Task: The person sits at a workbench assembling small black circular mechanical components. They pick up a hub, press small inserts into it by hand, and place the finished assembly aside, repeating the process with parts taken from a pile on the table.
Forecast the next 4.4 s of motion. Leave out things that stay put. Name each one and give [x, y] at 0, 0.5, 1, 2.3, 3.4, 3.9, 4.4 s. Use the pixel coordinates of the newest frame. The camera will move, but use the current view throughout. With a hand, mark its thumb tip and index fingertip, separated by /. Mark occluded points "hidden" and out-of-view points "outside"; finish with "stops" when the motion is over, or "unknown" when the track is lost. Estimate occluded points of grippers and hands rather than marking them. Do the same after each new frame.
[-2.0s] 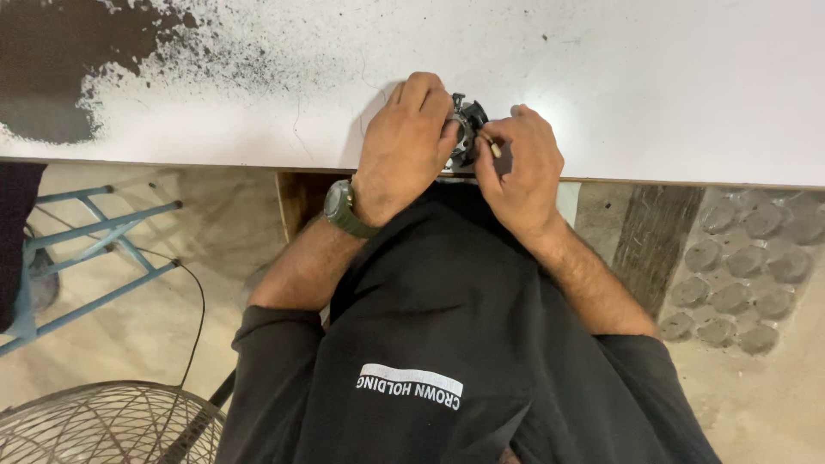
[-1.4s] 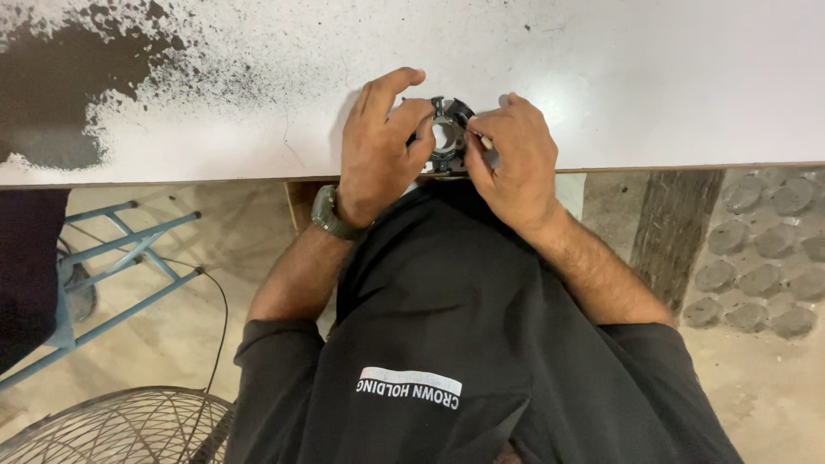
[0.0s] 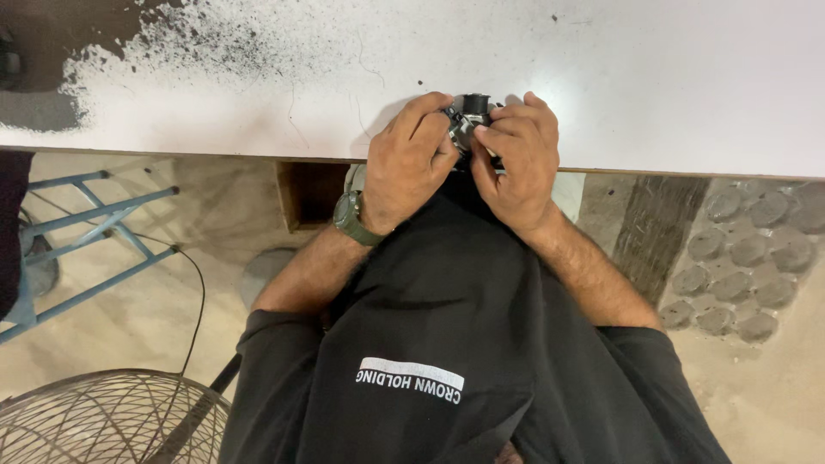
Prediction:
small blade with taped handle: [490, 151] [510, 146] [638, 84] [474, 139] stops
black stator ring with metal hub: [470, 130] [478, 130] [610, 79] [638, 39] stops
black stator ring with metal hub: hidden outside outside [434, 128] stops
left hand: [441, 132]/[442, 126] [438, 137]/[436, 117] [75, 35]/outside [436, 125]/[433, 112] [435, 125]/[428, 122] [443, 126]/[439, 116] [446, 129]/[442, 120]
right hand: [476, 137]/[481, 134] [500, 134]/[502, 128] [636, 97]/[641, 83] [466, 140]/[472, 125] stops

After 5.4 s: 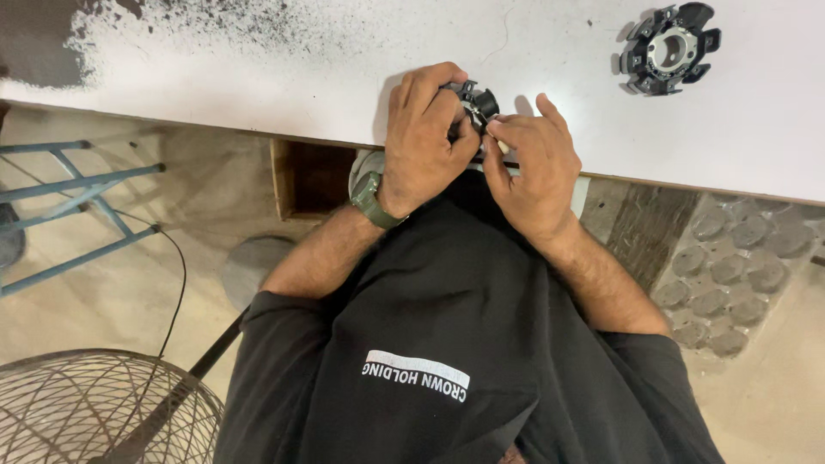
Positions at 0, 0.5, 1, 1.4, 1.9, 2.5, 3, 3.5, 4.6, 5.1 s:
small blade with taped handle: [500, 143] [507, 143] [507, 129] [503, 129] [495, 143] hidden hidden [629, 109] [517, 146] [515, 144]
black stator ring with metal hub: [463, 119] [459, 117] [465, 120] [463, 121] [472, 128] [477, 130] [488, 134] [606, 102] [627, 93] [627, 93]
black stator ring with metal hub: hidden hidden hidden hidden hidden hidden hidden outside [482, 124] [481, 122]
left hand: [463, 120]/[457, 118] [441, 114]/[432, 103] [454, 116]/[453, 96] [447, 118]/[456, 107] [456, 118]/[460, 102] [449, 132]/[451, 122] [463, 146]/[468, 132] outside [484, 129]/[483, 112] [486, 133]/[487, 120]
right hand: [490, 136]/[496, 126] [500, 132]/[505, 121] [496, 124]/[503, 113] [492, 125]/[500, 112] [482, 134]/[490, 125] [484, 135]/[490, 129] [495, 143]/[496, 139] [618, 102]/[628, 99] [510, 143]/[519, 132] [505, 138]/[514, 129]

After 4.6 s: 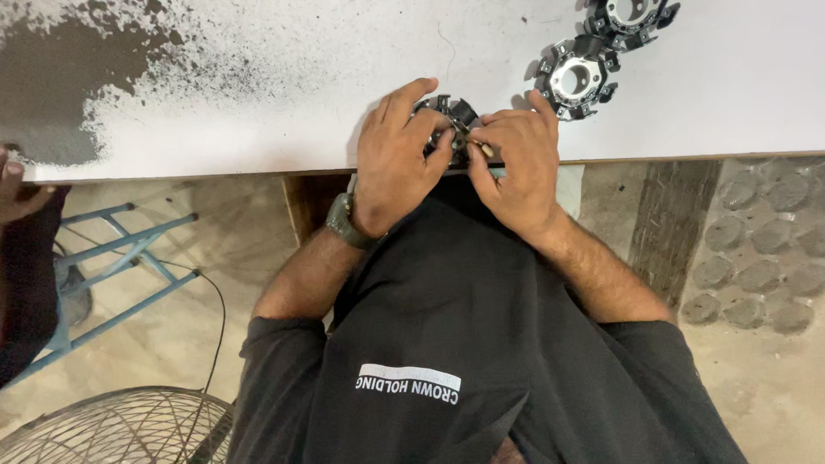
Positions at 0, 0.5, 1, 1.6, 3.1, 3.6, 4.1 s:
left hand: [448, 136]/[443, 121] [451, 140]/[448, 128] [444, 132]/[436, 133] [431, 135]/[415, 118] [436, 122]/[437, 108] [426, 135]/[426, 121] [435, 137]/[422, 110]

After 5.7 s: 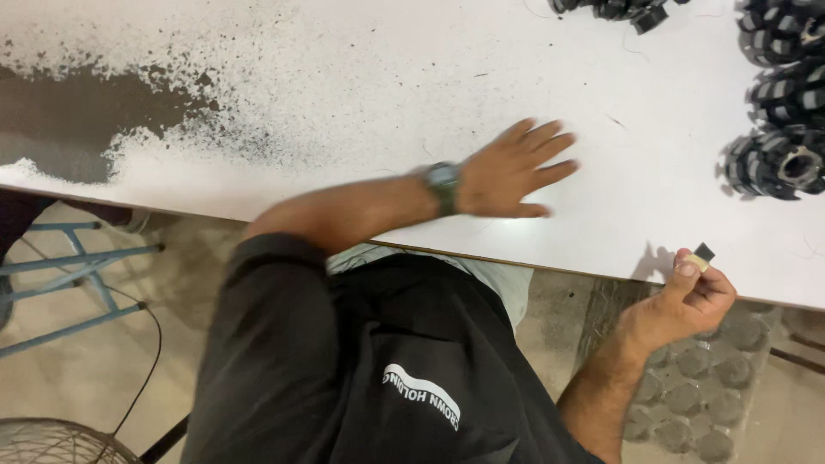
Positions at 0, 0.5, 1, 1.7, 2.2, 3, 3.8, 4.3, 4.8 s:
small blade with taped handle: [699, 259] outside [489, 47] [442, 127] [517, 193] [452, 204] [447, 204] [440, 248] [439, 248]
bunch of small black coil bobbins: hidden hidden outside [393, 143] [395, 140] [388, 138] stops
right hand: [692, 264]/[700, 267] outside unknown

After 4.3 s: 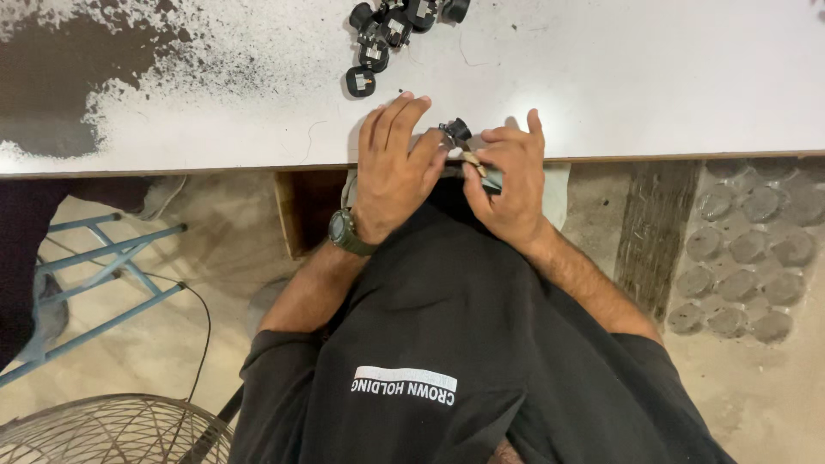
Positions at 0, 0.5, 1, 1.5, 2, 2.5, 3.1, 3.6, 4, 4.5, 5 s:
small blade with taped handle: [472, 160] [471, 160] [466, 163] [467, 163] [473, 136] [478, 108] [471, 116] [469, 119] [467, 170] [471, 175] [470, 142]
small black coil bobbin: [456, 131] [455, 131] [455, 131] [456, 132] [457, 137] [455, 132] [448, 139] [452, 143] [458, 143] [460, 146] [546, 53]
left hand: [441, 148]/[439, 130] [439, 148]/[442, 135] [443, 149]/[444, 142] [439, 149]/[439, 143] [439, 149]/[442, 143] [431, 144]/[430, 129] [430, 151]/[430, 144] [429, 148]/[426, 142] [436, 153]/[431, 148] [440, 159]/[433, 153] [383, 102]/[352, 63]
right hand: [472, 161]/[482, 153] [467, 158]/[469, 150] [461, 159]/[465, 153] [465, 165]/[470, 164] [466, 159]/[464, 163] [455, 152]/[467, 122] [447, 154]/[460, 130] [453, 159]/[461, 132] [464, 170]/[469, 160] [465, 169]/[464, 164] [511, 135]/[500, 127]

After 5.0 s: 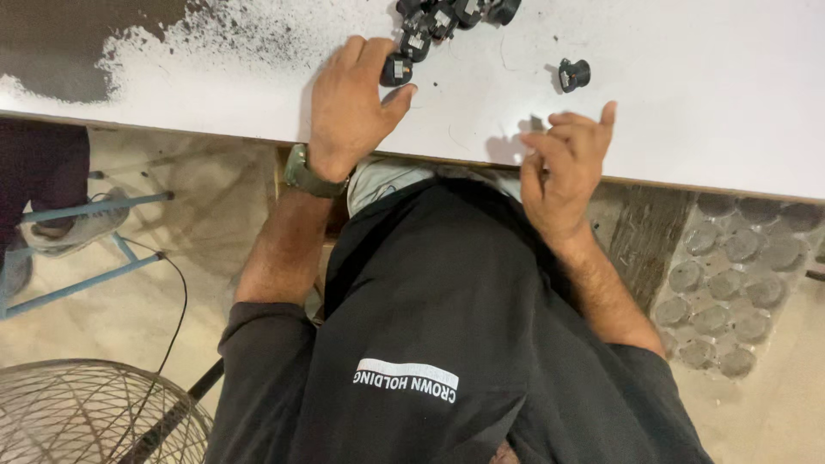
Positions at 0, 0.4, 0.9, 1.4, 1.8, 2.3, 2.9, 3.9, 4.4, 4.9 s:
small blade with taped handle: [492, 146] [495, 118] [505, 125] [489, 174] [487, 178] [488, 180] hidden [490, 123] [497, 130] hidden
small black coil bobbin: [397, 70] [472, 136] [480, 141] [478, 141] [478, 141] [478, 142] [475, 143] [468, 144] [468, 141] [478, 146]
left hand: [412, 94]/[388, 49] [470, 160]/[461, 119] [464, 150]/[469, 137] [457, 158]/[460, 149] [459, 159]/[462, 156] [455, 156]/[457, 151] [454, 159]/[458, 153] [454, 155]/[454, 148] [447, 149]/[441, 143] [457, 157]/[453, 151]
right hand: [533, 145]/[524, 135] [468, 160]/[484, 128] [473, 162]/[494, 136] [483, 173]/[488, 163] [479, 170]/[484, 164] [481, 175]/[486, 171] [480, 168]/[477, 169] [464, 162]/[478, 138] [476, 162]/[483, 143] [477, 170]/[481, 166]

